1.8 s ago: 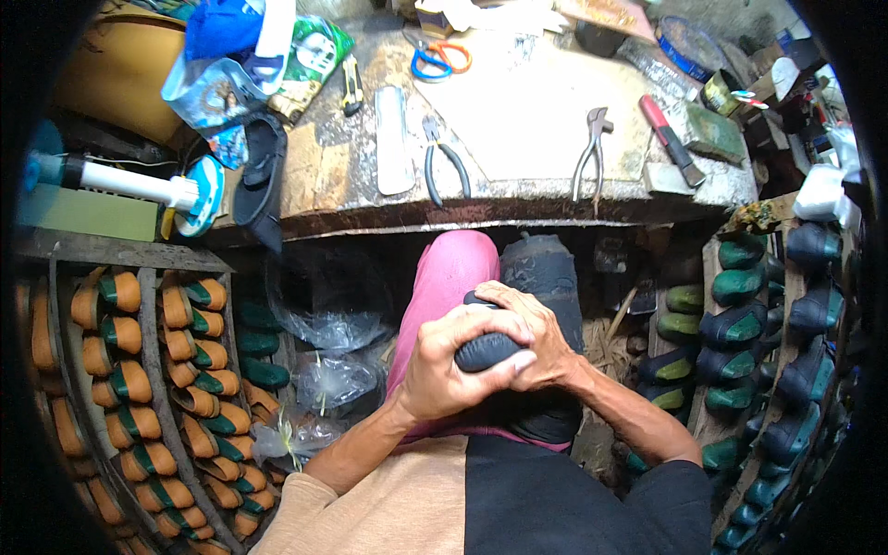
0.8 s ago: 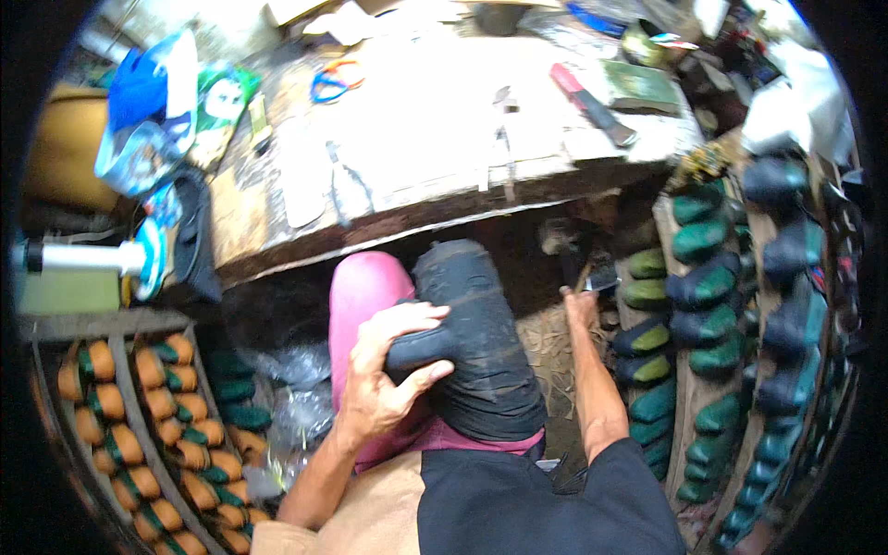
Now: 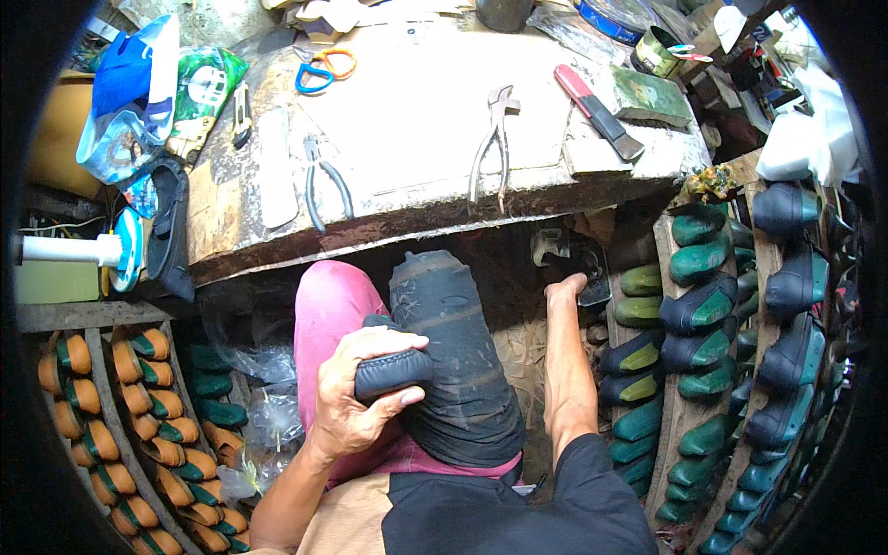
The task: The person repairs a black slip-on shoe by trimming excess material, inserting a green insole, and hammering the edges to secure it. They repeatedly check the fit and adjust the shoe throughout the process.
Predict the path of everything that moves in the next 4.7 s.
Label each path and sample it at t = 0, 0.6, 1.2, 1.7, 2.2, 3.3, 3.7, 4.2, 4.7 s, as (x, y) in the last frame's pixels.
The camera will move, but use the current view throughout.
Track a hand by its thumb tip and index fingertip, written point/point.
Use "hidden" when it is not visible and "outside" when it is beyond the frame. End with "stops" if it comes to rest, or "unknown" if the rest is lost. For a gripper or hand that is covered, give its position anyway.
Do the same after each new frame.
black loafer on a green last: (391, 366) (397, 363) (373, 371) (375, 360) (386, 364) (383, 369) (297, 399) (331, 408) (380, 388)
wooden-handled cobbler's hammer: hidden (563, 290) (574, 340) (616, 232) (532, 230) (531, 244) (377, 347) (426, 289) (524, 264)
left hand: (426, 395)/(410, 348) (432, 385)/(420, 340) (405, 390)/(395, 349) (403, 381)/(389, 339) (423, 380)/(391, 345) (413, 387)/(392, 348) (314, 413)/(294, 380) (360, 432)/(326, 393) (417, 413)/(391, 361)
right hand: (576, 266)/(571, 255) (580, 277)/(570, 284) (601, 307)/(580, 323) (556, 277)/(551, 259) (420, 314)/(444, 288) (403, 335)/(432, 297) (271, 423)/(285, 377) (297, 412)/(306, 374) (387, 385)/(405, 335)

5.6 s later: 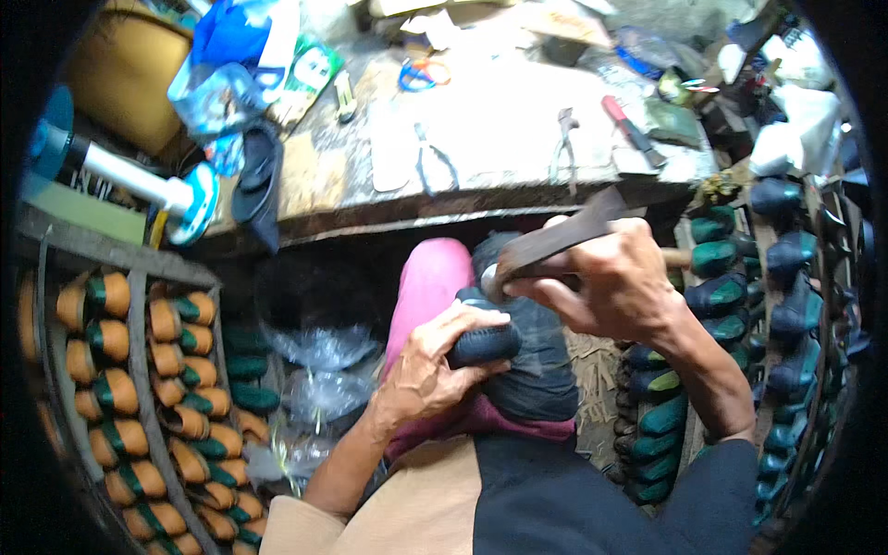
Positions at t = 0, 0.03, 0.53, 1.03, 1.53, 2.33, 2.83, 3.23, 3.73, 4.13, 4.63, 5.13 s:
black loafer on a green last: (484, 337) (477, 340) (444, 330) (470, 295) (517, 301) (505, 333) (475, 321) (492, 328) (487, 329) (461, 329) (464, 324) (475, 320)
wooden-handled cobbler's hammer: (590, 253) (576, 257) (538, 290) (613, 316) (654, 322) (640, 288) (636, 265) (538, 192) (559, 208) (624, 312) (614, 288) (619, 294)
left hand: (503, 369)/(500, 323) (498, 370)/(493, 324) (459, 370)/(443, 326) (511, 310)/(475, 276) (563, 314)/(531, 280) (520, 342)/(489, 303) (489, 305)/(473, 279) (499, 305)/(487, 287) (486, 300)/(481, 286) (436, 294)/(458, 292) (443, 298)/(456, 286) (454, 300)/(460, 280)
right hand: (526, 295)/(543, 265) (518, 311)/(531, 278) (484, 314)/(500, 299) (595, 313)/(589, 316) (656, 290)/(638, 313) (590, 293)/(608, 287) (606, 244)/(605, 260) (531, 195)/(554, 209) (537, 228)/(549, 222) (614, 313)/(615, 319) (610, 294)/(613, 300) (608, 319)/(625, 291)

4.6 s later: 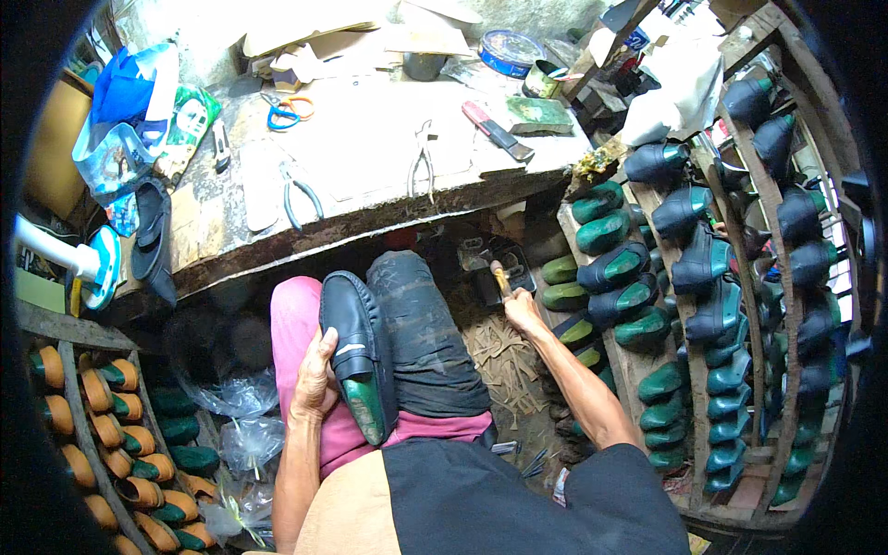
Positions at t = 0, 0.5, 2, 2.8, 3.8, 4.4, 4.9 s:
black loafer on a green last: (357, 352) (366, 346) (372, 327) (379, 331) (376, 335) (384, 332) (353, 359)
left hand: (330, 331)/(342, 317) (339, 331)/(345, 311) (344, 303)/(371, 314) (347, 297)/(377, 304) (327, 315)/(359, 300) (355, 275)/(367, 278) (308, 308)/(341, 283)
right hand: (505, 295)/(510, 299) (513, 318)/(524, 288) (378, 268)/(365, 282) (381, 278)/(363, 287) (390, 275)/(370, 277) (384, 303)/(415, 289) (350, 299)/(361, 301)

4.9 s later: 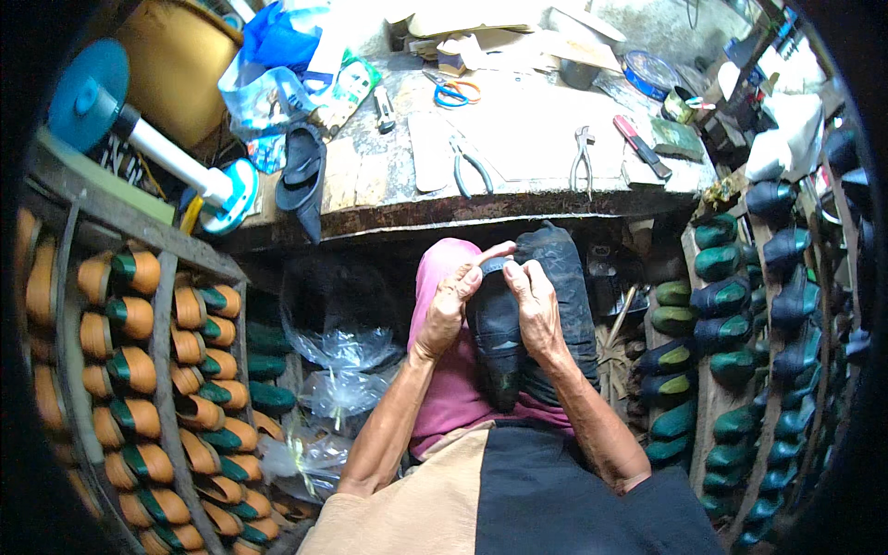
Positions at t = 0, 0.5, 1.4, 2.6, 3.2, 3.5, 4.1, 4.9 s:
black loafer on a green last: (497, 326) (510, 330) (510, 325) (512, 318) (509, 316) (510, 320) (505, 322) (518, 320)
left hand: (472, 267)/(501, 253) (505, 283)/(532, 276) (502, 254)/(505, 274) (502, 266)/(517, 292) (480, 284)/(493, 268) (500, 257)/(512, 265) (522, 274)/(527, 269) (527, 319)/(512, 283)
right hand: (508, 269)/(512, 276) (526, 282)/(516, 279) (528, 253)/(519, 280) (528, 256)/(513, 267) (541, 256)/(515, 260) (505, 343)/(543, 300) (489, 385)/(546, 318) (537, 324)/(541, 312)

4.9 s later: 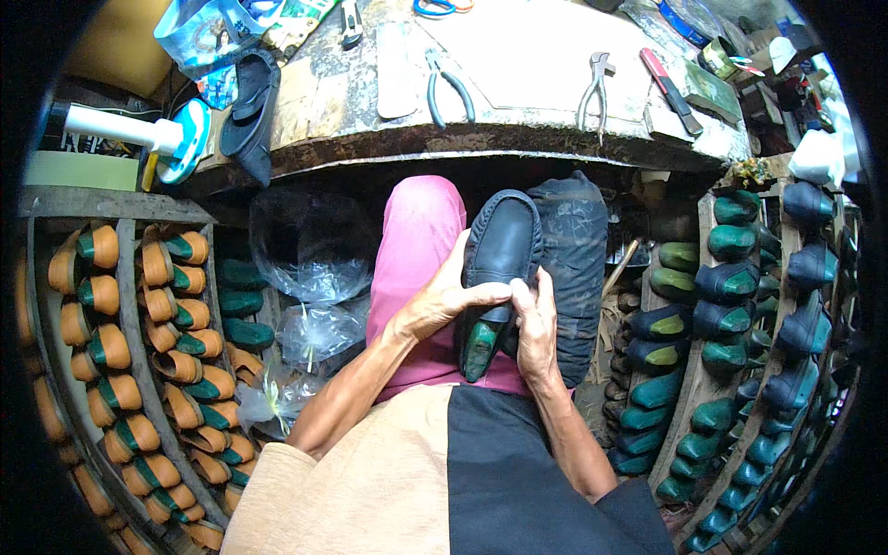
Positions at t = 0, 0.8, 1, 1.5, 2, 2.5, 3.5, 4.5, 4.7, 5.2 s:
black loafer on a green last: (495, 277) (464, 240) (448, 283) (499, 256) (487, 283) (516, 286) (565, 280) (546, 284) (510, 275) (483, 270)
wooden-handled cobbler's hammer: (622, 265) (622, 265) (622, 265) (622, 265) (622, 265) (622, 265) (685, 311) (675, 309) (610, 299) (565, 320)
left hand: (503, 284)/(494, 231) (435, 232)/(443, 204) (387, 222)/(438, 185) (514, 304)/(524, 237) (518, 336)/(521, 279) (539, 326)/(547, 281) (592, 330)/(611, 297) (557, 331)/(584, 292) (506, 330)/(529, 281) (480, 322)/(487, 271)
right hand: (517, 285)/(526, 265) (468, 343)/(508, 264) (516, 299)/(471, 290) (557, 272)/(546, 252) (616, 265)/(609, 260) (591, 283)/(590, 282) (686, 319)/(662, 320) (665, 317)/(664, 317) (608, 322)/(604, 316) (581, 330)/(556, 347)

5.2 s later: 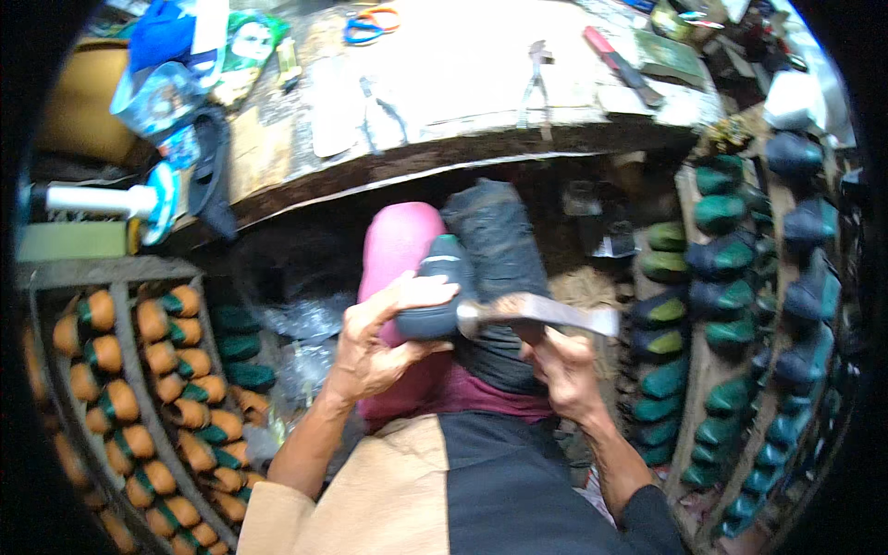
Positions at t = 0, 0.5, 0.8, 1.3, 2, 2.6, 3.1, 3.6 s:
black loafer on a green last: (437, 294) (438, 270) (398, 262) (454, 292) (452, 283) (446, 284) (461, 314) (480, 302)
wooden-handled cobbler's hammer: (538, 330) (628, 270) (621, 258) (604, 265) (589, 276) stops
left hand: (443, 346)/(440, 295) (456, 310)/(441, 255) (321, 246)/(357, 197) (424, 252)/(463, 261) (398, 259)/(455, 247) (385, 271)/(462, 255) (470, 304)/(458, 260) (487, 307)/(457, 247)
right hand: (553, 340)/(534, 358) (623, 283)/(629, 280) (616, 272)/(627, 249) (601, 277)/(611, 262) (486, 209)/(453, 213) (482, 232)/(451, 226) (620, 98)/(630, 95) (534, 79)/(552, 78)

